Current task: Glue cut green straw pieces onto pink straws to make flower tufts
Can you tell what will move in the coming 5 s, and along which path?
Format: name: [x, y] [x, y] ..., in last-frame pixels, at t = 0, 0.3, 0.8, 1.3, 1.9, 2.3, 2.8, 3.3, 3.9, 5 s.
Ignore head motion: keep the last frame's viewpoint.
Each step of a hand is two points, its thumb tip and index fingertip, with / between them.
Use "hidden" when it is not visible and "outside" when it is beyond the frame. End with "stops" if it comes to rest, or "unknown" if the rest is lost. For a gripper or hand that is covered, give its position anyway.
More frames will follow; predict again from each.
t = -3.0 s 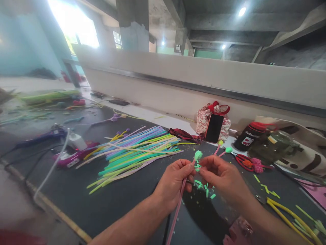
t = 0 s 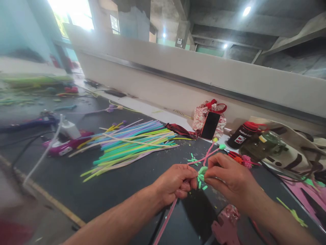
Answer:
pink straw with green tuft: [202, 172] [202, 173] [202, 172] [201, 171] [201, 170] [201, 171] [203, 173] [197, 179] [199, 179] [203, 174]
left hand: [200, 176]/[195, 179] [199, 176]/[195, 178] [199, 175]/[196, 177] [197, 176]/[197, 176] [198, 173]/[196, 179] [198, 172]/[197, 181] [200, 174]/[198, 182] [200, 177]/[198, 185] [200, 175]/[200, 183] [197, 176]/[196, 182]
right hand: [207, 176]/[207, 182] [208, 175]/[207, 179] [209, 172]/[210, 177] [209, 172]/[210, 176] [208, 170]/[209, 174] [209, 171]/[208, 174] [218, 166]/[213, 170] [202, 176]/[200, 176] [199, 173]/[196, 169] [211, 174]/[204, 169]

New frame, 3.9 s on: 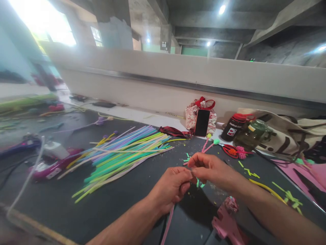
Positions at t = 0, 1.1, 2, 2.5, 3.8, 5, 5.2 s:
pink straw with green tuft: [193, 178] [196, 173] [194, 172] [194, 170] [197, 175] [195, 167] [196, 169]
right hand: [192, 172]/[189, 169] [203, 172]/[196, 167] [202, 171]/[199, 174] [201, 169]/[198, 173] [203, 181]/[196, 181] [198, 180]/[189, 159] [193, 179]/[188, 170]

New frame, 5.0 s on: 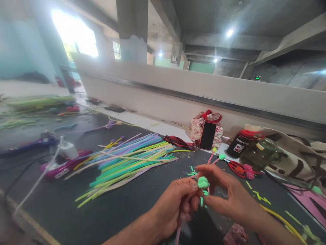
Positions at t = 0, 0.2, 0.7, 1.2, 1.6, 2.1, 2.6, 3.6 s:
pink straw with green tuft: [203, 183] [203, 185] [200, 182] [202, 188] [201, 187] [202, 190] [202, 186] [205, 189]
left hand: [199, 187]/[200, 194] [199, 189]/[197, 195] [198, 193]/[199, 197] [202, 197]/[201, 207] [201, 196]/[203, 209] [204, 204]/[204, 196] [201, 189]/[199, 196] [201, 191]/[200, 199]
right hand: [206, 199]/[197, 174] [200, 197]/[195, 186] [200, 194]/[194, 180] [204, 200]/[196, 183] [204, 189]/[199, 187] [202, 189]/[202, 190] [203, 187]/[204, 187] [205, 195]/[196, 187]

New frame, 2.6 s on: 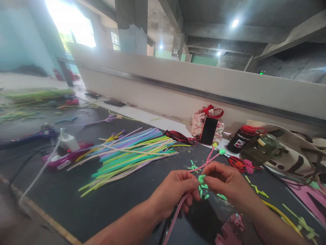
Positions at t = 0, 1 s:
right hand: [203, 180]/[204, 180] [205, 188]/[196, 180]

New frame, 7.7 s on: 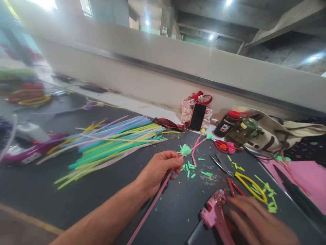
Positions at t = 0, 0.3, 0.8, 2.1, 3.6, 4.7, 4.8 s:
pink straw with green tuft: [185, 150] [184, 151] [187, 154] [180, 147] [188, 158] [183, 154] [184, 155]
short green straw piece: hidden hidden [203, 158] [182, 159] [191, 164] [190, 167] [189, 166]
left hand: [184, 159]/[180, 163] [183, 159]/[180, 163] [186, 162]/[183, 166] [183, 155]/[178, 157] [186, 164]/[183, 166] stops
right hand: [232, 205]/[225, 195] [208, 171]/[204, 173] [201, 159]/[198, 156] [183, 156]/[186, 166] [197, 164]/[197, 168] [195, 167]/[195, 171] [195, 166]/[194, 170]

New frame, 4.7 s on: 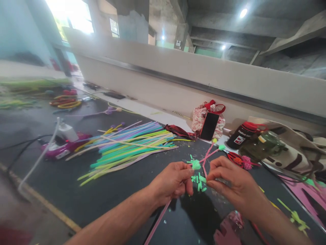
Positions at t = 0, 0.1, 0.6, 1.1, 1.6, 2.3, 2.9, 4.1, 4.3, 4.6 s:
pink straw with green tuft: [196, 165] [198, 167] [200, 173] [202, 175] [202, 175] [202, 175] [199, 171] [200, 170] [201, 171] [201, 174]
left hand: [196, 171]/[193, 176] [196, 172]/[194, 177] [198, 178]/[194, 181] [200, 180]/[197, 183] [200, 180]/[200, 184] [200, 180]/[202, 186] [201, 179]/[203, 190] [200, 179]/[206, 196] [200, 181]/[206, 197] [199, 183]/[205, 201]
right hand: [210, 181]/[209, 185] [209, 179]/[208, 184] [208, 180]/[206, 184] [208, 179]/[207, 183] [208, 178]/[207, 181] [208, 175]/[206, 178] [206, 174]/[205, 176] [209, 169]/[208, 173] [207, 172]/[208, 178] [210, 174]/[208, 178]

